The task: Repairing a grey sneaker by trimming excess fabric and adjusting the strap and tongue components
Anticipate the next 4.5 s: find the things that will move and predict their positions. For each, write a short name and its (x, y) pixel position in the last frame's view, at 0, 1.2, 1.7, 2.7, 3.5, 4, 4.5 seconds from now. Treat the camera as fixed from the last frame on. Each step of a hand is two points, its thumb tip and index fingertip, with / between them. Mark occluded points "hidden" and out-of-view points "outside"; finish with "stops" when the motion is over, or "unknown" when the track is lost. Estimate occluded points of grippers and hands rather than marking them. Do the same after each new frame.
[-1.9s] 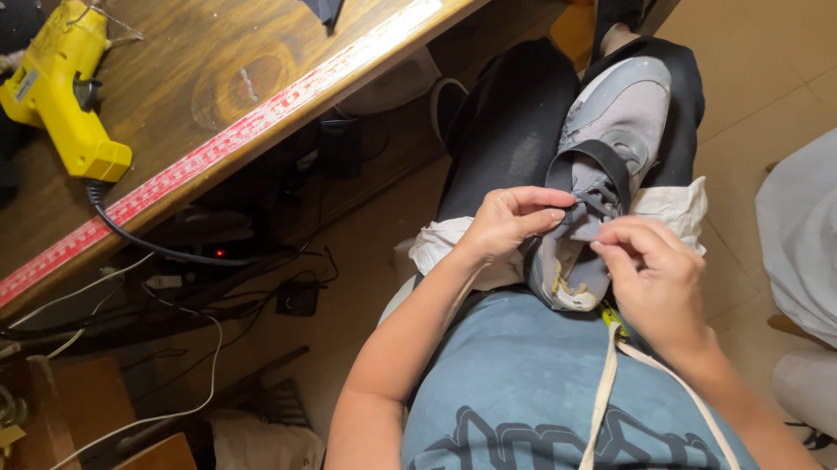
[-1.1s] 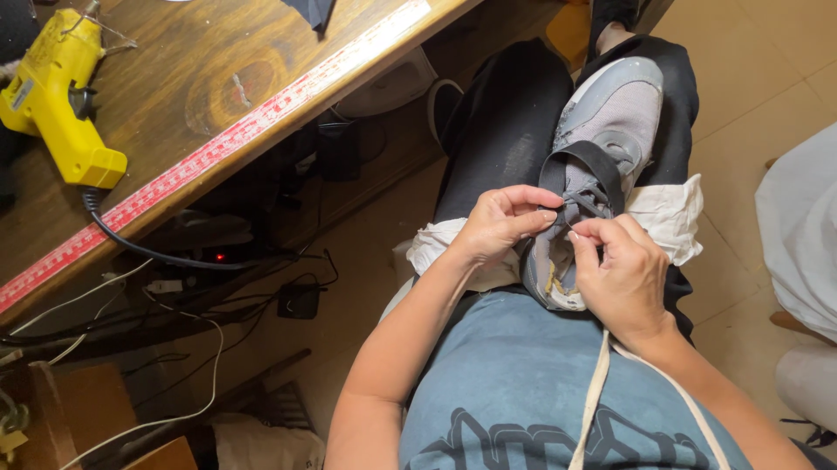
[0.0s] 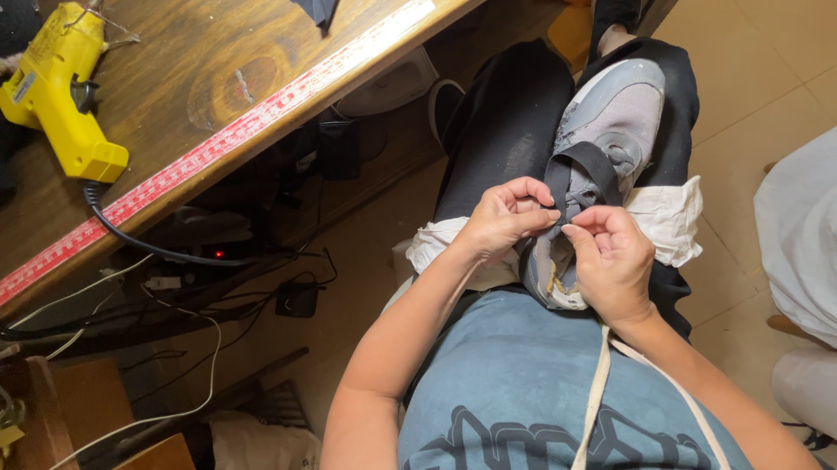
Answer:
sewing needle with thread: (560, 226) hidden hidden hidden hidden hidden (579, 222)
right hand: (567, 224)/(578, 221) (561, 214)/(565, 209) (695, 129)/(700, 139) (671, 188)/(665, 186) (668, 211)/(673, 209) (658, 222)/(684, 209) (595, 223)/(591, 224)

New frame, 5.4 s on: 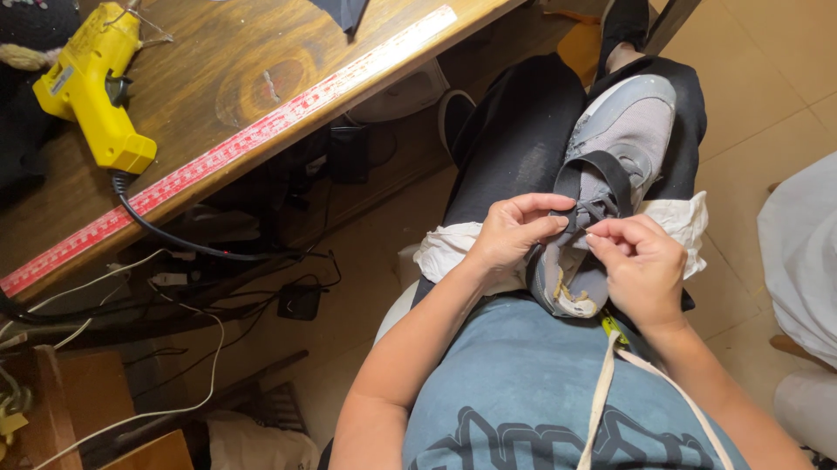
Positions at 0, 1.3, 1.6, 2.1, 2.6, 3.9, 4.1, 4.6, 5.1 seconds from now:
right hand: (592, 236)/(593, 231) (583, 233)/(588, 224) (580, 234)/(589, 227) (583, 234)/(588, 228) (598, 237)/(598, 239) (605, 261)/(611, 269) (590, 289)/(598, 296) (586, 237)/(592, 236) (599, 234)/(596, 233)

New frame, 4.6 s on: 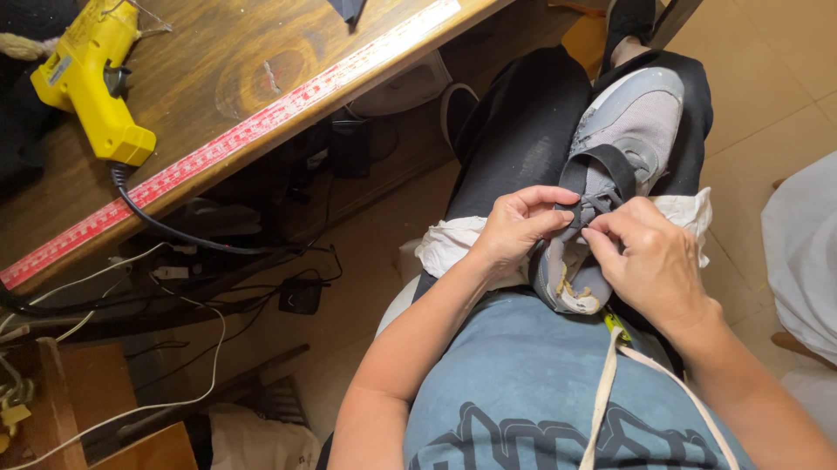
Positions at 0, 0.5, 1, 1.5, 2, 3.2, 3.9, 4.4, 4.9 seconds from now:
right hand: (593, 232)/(598, 231) (606, 230)/(603, 229) (625, 226)/(623, 227) (607, 242)/(612, 228) (593, 222)/(597, 223) stops

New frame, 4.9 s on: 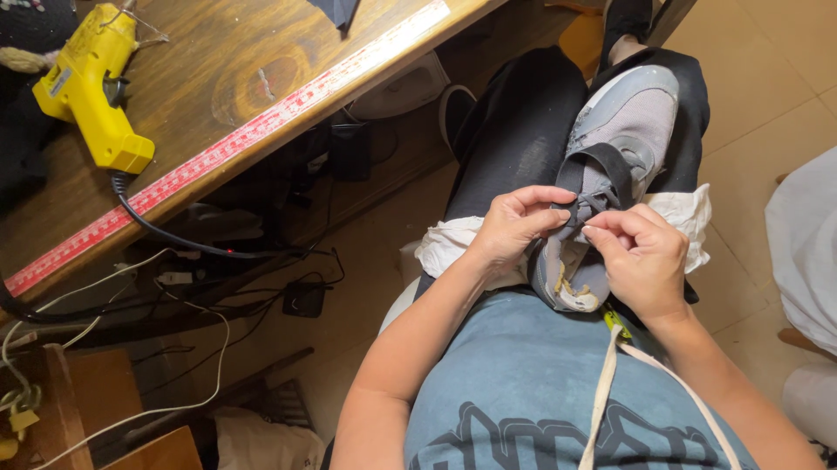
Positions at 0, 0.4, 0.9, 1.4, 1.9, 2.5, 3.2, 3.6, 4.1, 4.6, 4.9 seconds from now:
right hand: (590, 226)/(593, 226) (586, 223)/(590, 222) (585, 221)/(591, 220) (601, 236)/(604, 230) (591, 227)/(594, 231) (585, 228)/(586, 223) (586, 215)/(585, 212) (572, 216)/(586, 219) (555, 214)/(565, 212) (554, 214)/(568, 218) (585, 148)/(581, 158)

